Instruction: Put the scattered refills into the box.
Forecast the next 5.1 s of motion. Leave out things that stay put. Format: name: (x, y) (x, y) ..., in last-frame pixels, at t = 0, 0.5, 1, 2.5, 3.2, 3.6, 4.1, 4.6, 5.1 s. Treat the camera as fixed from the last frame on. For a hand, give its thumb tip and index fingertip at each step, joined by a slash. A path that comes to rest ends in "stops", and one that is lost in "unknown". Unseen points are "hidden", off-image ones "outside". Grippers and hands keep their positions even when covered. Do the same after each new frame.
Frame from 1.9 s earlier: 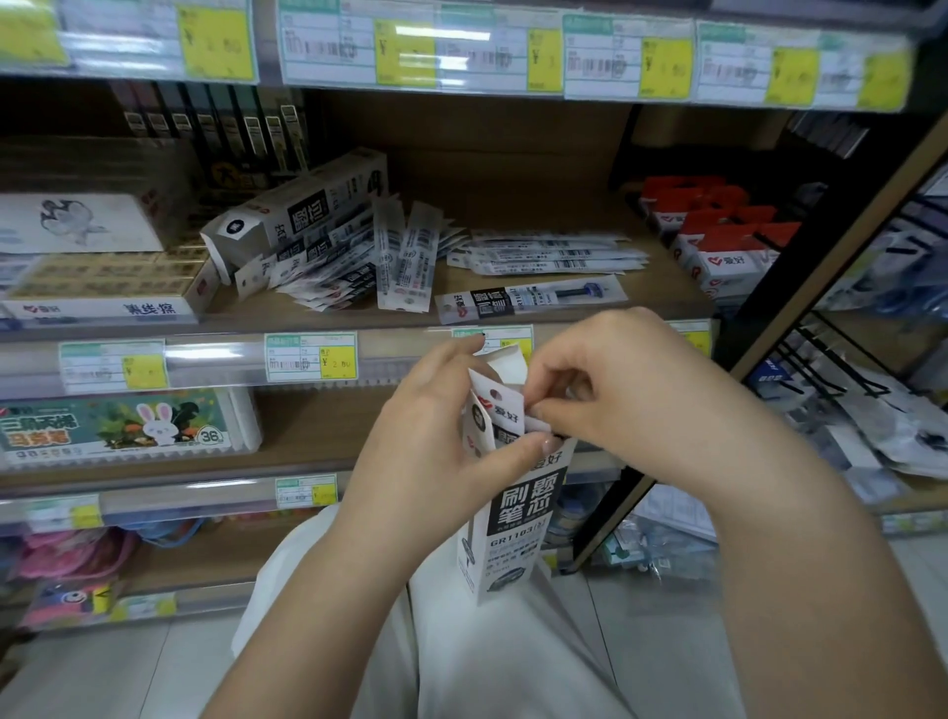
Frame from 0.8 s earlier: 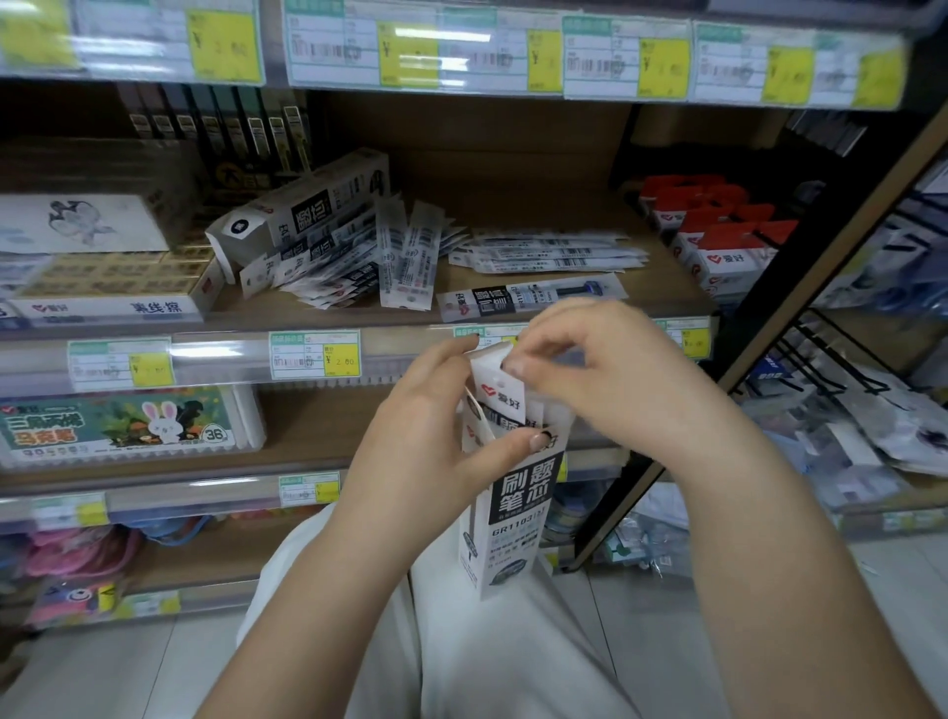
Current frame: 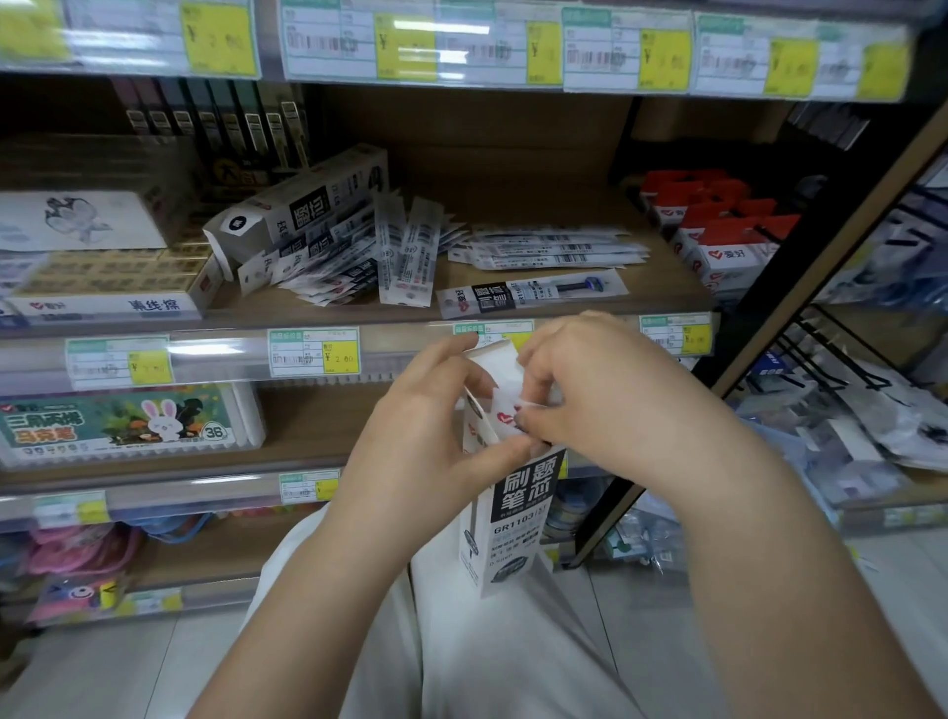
left hand: (549, 445)/(497, 397) (559, 458)/(510, 398) (565, 452)/(514, 400) (559, 453)/(522, 396) (536, 447)/(501, 395) (531, 452)/(500, 395) (541, 453)/(505, 391) (529, 444)/(504, 385) (524, 445)/(493, 370)
right hand: (498, 409)/(507, 416) (507, 407)/(518, 397) (489, 414)/(494, 395) (524, 391)/(524, 399) (516, 399)/(536, 408) (519, 389)/(521, 394) (505, 366)/(502, 373) (500, 371)/(501, 366) (493, 394)/(508, 369)

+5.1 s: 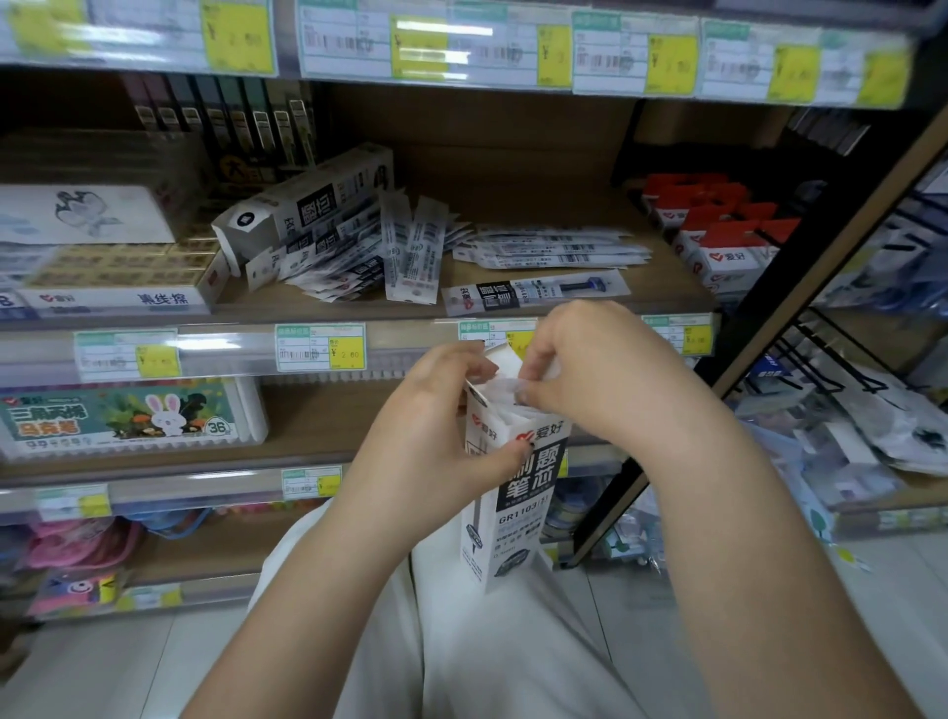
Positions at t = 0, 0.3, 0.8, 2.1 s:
right hand: (499, 390)/(512, 366) (496, 392)/(510, 373) (527, 355)/(533, 370) (522, 364)/(502, 355)

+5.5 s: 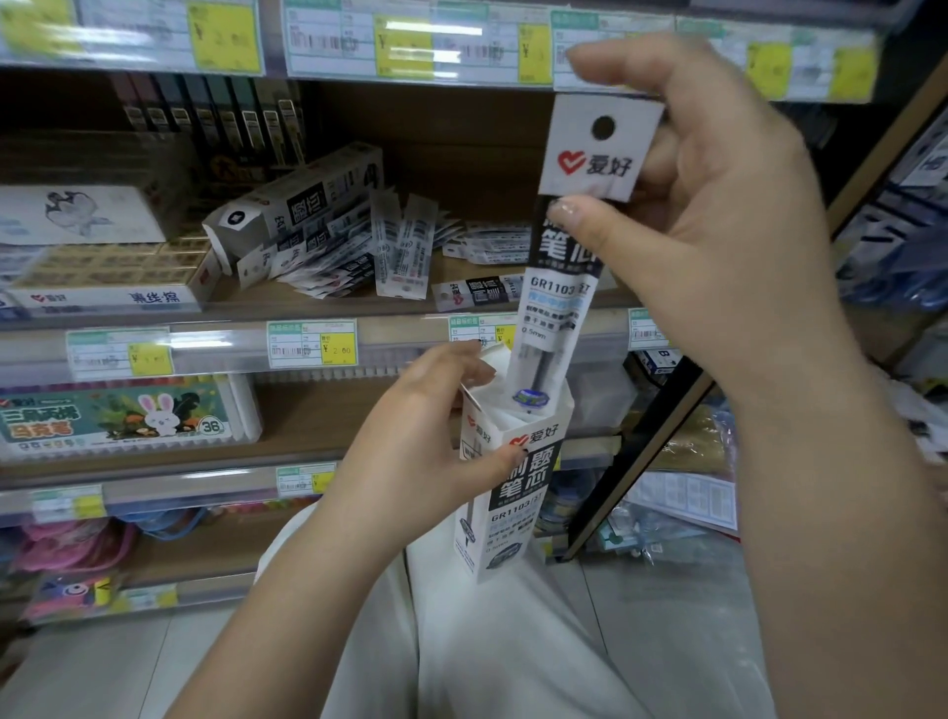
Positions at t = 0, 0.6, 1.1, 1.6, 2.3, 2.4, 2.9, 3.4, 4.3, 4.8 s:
single pen refill packet: (572, 252) (508, 356) (515, 389) (506, 393) (493, 400) (491, 399) hidden hidden hidden hidden
right hand: (549, 193)/(572, 53) (482, 348)/(486, 316) (504, 389)/(512, 390) (496, 376)/(499, 371) (497, 380)/(495, 363) (502, 377)/(494, 360) (496, 394)/(489, 395) (515, 381)/(515, 376) (530, 352)/(514, 344) (526, 365)/(541, 368)

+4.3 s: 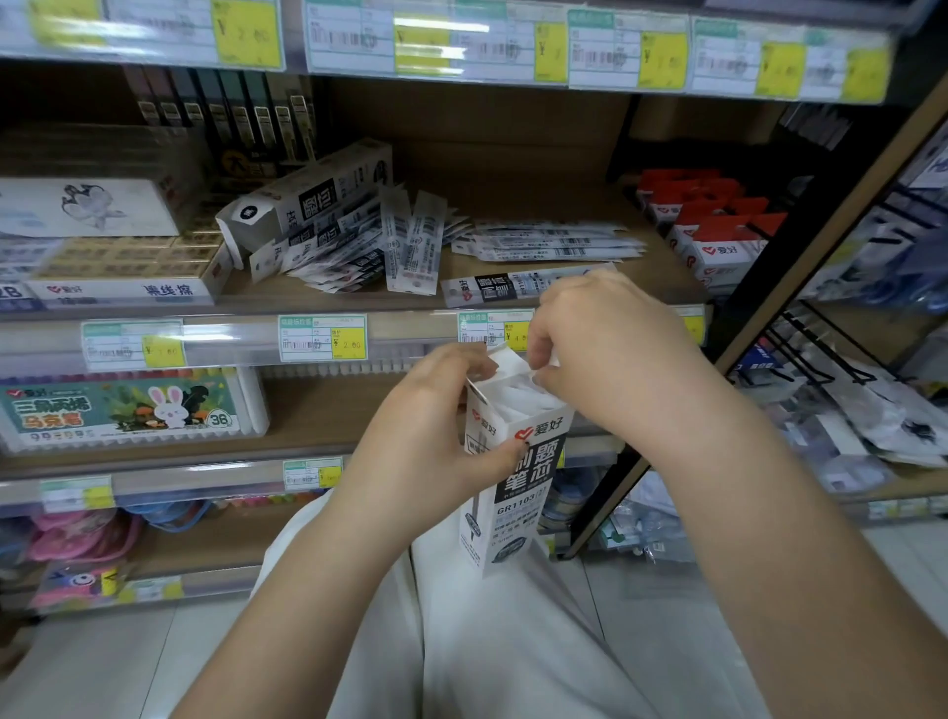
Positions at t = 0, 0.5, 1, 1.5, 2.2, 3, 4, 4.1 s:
white and black refill box: (514, 473) (516, 475) (514, 475) (510, 471) (493, 462) (503, 449) stops
bunch of pen refill packets: (547, 254) (547, 254) (547, 254) (547, 254) (521, 256) (522, 247) (524, 228) (519, 230)
right hand: (540, 348)/(524, 339) (536, 360)/(551, 363) (527, 369)/(530, 381) (552, 258)/(555, 268) (530, 285)/(514, 218) (543, 267)/(534, 244) (558, 228)/(547, 225) (556, 228)/(541, 221)

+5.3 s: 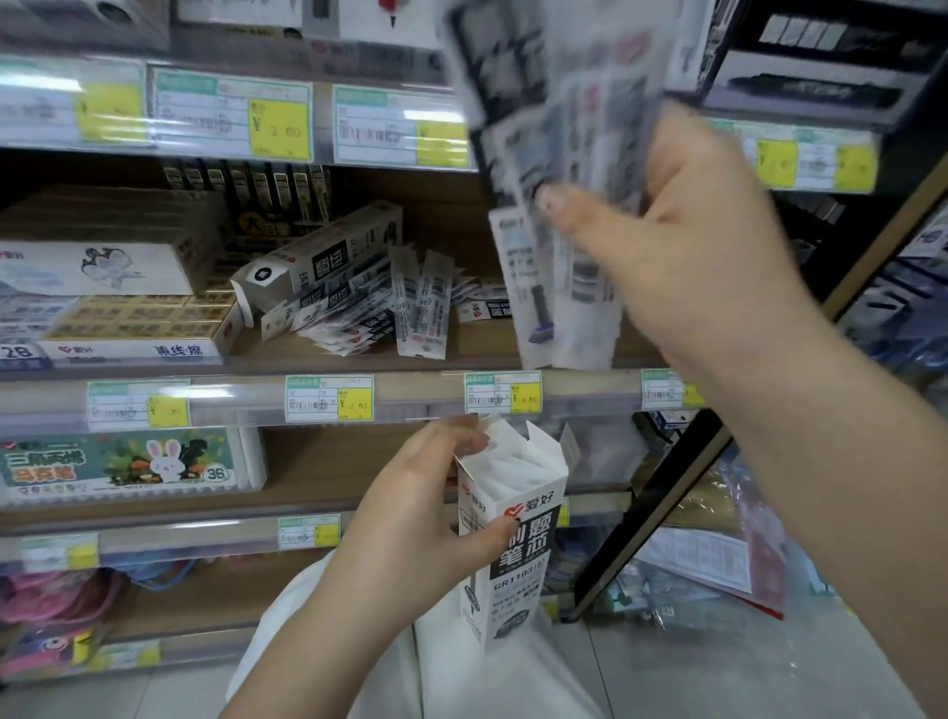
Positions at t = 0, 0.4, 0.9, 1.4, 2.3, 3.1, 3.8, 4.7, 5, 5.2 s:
white and black refill box: (508, 540) (516, 554) (515, 563) (521, 563) (512, 558) (519, 558) stops
bunch of pen refill packets: (566, 170) (604, 245) (578, 268) (523, 288) (499, 337) (530, 375) (501, 408) (501, 408) (503, 406) (516, 408)
left hand: (516, 522)/(498, 442) (534, 543)/(512, 458) (540, 544)/(503, 434) (535, 546)/(502, 492) (525, 543)/(505, 473) (527, 546)/(508, 475) (523, 541)/(500, 474) (524, 532)/(496, 466) (524, 532)/(500, 467) (529, 536)/(504, 473)
right hand: (523, 183)/(510, 132) (561, 240)/(564, 209) (536, 280)/(532, 236) (510, 302)/(490, 268) (474, 344)/(472, 318) (531, 373)/(521, 344) (514, 446)/(541, 461) (552, 465)/(562, 469) (540, 476)/(551, 483) (557, 470)/(564, 477)

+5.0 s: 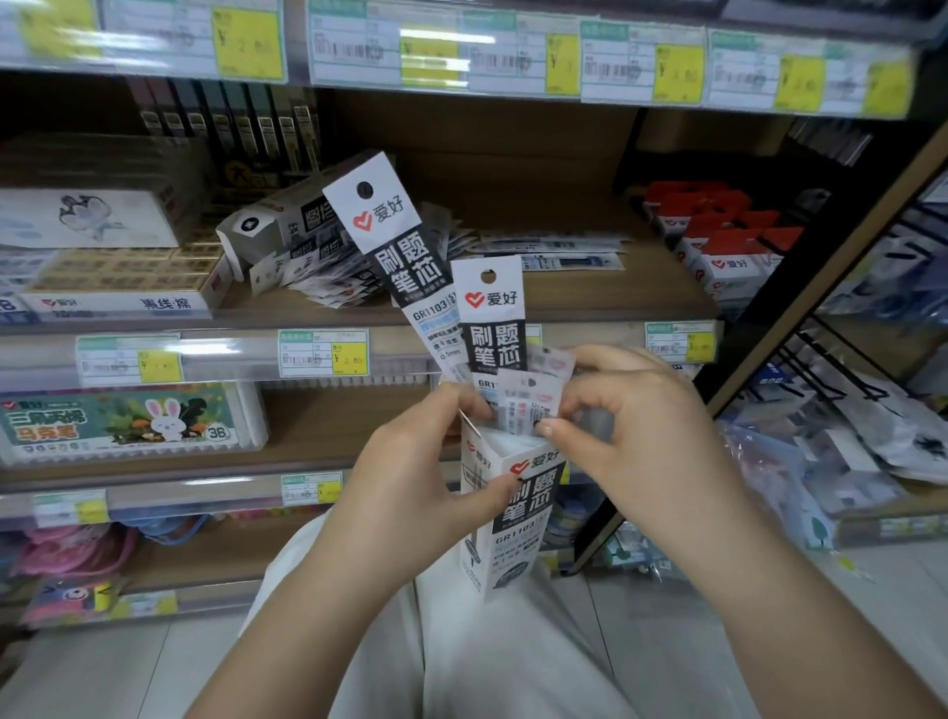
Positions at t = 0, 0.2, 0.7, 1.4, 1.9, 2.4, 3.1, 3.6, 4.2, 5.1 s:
bunch of pen refill packets: (499, 356) (513, 358) (508, 351) (507, 354) (500, 351) (504, 352) (504, 338) (482, 357) (492, 341) (535, 386)
left hand: (519, 481)/(496, 417) (525, 485)/(500, 423) (529, 484)/(506, 423) (528, 484)/(502, 429) (520, 481)/(493, 423) (524, 486)/(501, 432) (534, 489)/(514, 436) (516, 484)/(484, 432) (530, 486)/(503, 439) (515, 481)/(482, 431)
right hand: (537, 427)/(548, 433) (555, 421)/(562, 428) (522, 404)/(549, 417) (519, 410)/(535, 430) (542, 409)/(555, 428) (535, 406)/(547, 410) (493, 355)/(511, 365) (483, 398)/(481, 386) (451, 292)/(451, 292) (522, 351)/(520, 336)

